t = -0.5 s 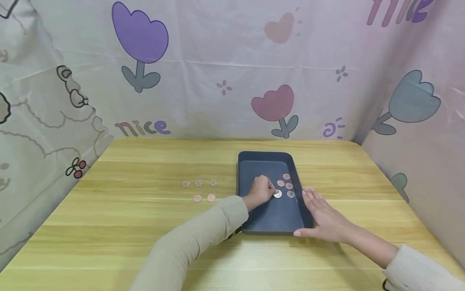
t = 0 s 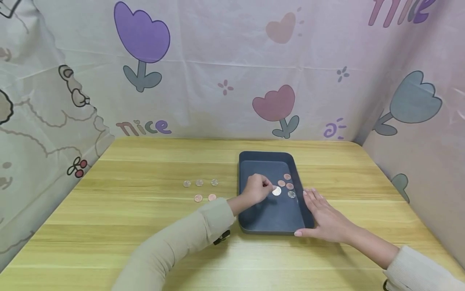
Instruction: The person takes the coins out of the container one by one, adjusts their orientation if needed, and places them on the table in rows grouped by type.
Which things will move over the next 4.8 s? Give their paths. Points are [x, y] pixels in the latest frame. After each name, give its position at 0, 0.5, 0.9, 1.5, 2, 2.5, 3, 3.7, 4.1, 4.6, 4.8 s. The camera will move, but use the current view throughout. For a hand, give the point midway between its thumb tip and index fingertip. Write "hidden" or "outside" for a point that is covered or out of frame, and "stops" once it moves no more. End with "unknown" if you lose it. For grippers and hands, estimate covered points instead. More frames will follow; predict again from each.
silver coin: [277, 191] [258, 187] [242, 186] [205, 181] [179, 180] [174, 184] stops
left hand: [270, 190] [250, 187] [234, 186] [196, 182] [169, 182] [162, 188] [165, 188] [199, 175] [227, 175] [260, 180] [272, 184]

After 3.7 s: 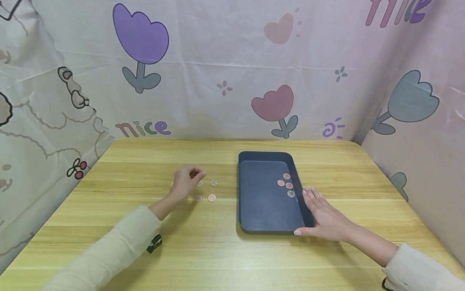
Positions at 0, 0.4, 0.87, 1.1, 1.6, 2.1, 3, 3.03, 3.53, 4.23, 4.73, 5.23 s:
silver coin: [291, 193] [291, 193] [291, 193] [291, 193] [291, 193] [291, 193] [291, 193] [291, 193] [293, 194] [294, 180] [284, 175] [265, 178]
left hand: [199, 175] [227, 175] [259, 180] [272, 184] [284, 189] [293, 182] [290, 188] [290, 189] [289, 191] [287, 180] [276, 177] [257, 178]

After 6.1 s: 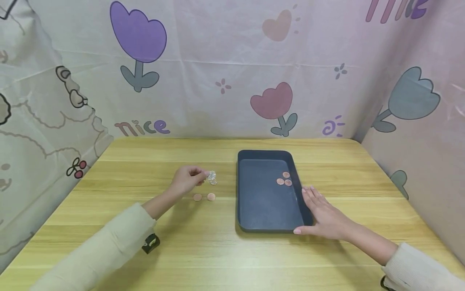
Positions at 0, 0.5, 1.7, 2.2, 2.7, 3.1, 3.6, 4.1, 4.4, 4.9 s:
silver coin: [211, 175] [180, 176] [159, 186] stops
left hand: [202, 176] [169, 178] [147, 190] [160, 171] [195, 160] [221, 158] [254, 160] [270, 169] [280, 161] [291, 151]

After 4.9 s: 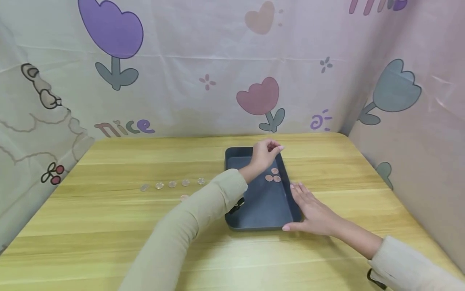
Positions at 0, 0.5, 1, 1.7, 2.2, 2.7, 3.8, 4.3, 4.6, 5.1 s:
copper coin: [269, 178] [269, 178] [269, 178] [271, 171] [265, 166] [245, 167] [182, 185] [169, 196] [170, 200] [170, 200]
left hand: [278, 148] [270, 168] [267, 180] [267, 170] [259, 165] [238, 168] [172, 188] [157, 202] [156, 205] [155, 196]

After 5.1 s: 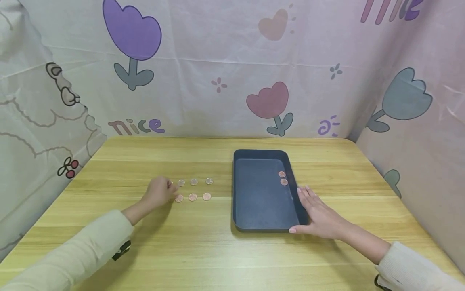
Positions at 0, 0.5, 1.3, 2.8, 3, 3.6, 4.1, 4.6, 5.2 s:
copper coin: [284, 182] [284, 182] [284, 182] [284, 182] [286, 182] [285, 181] [287, 175] [286, 171] [267, 173]
left hand: [166, 193] [190, 171] [245, 166] [283, 177] [282, 181] [280, 181] [281, 175] [280, 172] [259, 174]

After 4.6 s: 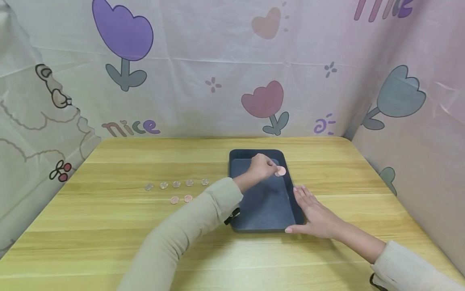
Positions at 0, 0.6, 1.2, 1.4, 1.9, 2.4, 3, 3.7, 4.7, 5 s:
copper coin: [281, 171] [262, 173] [231, 174] [216, 176] [192, 183] [166, 191] [161, 199] stops
left hand: [275, 171] [254, 174] [222, 176] [208, 177] [182, 185] [155, 196] [147, 202] [159, 184] [224, 154] [244, 146]

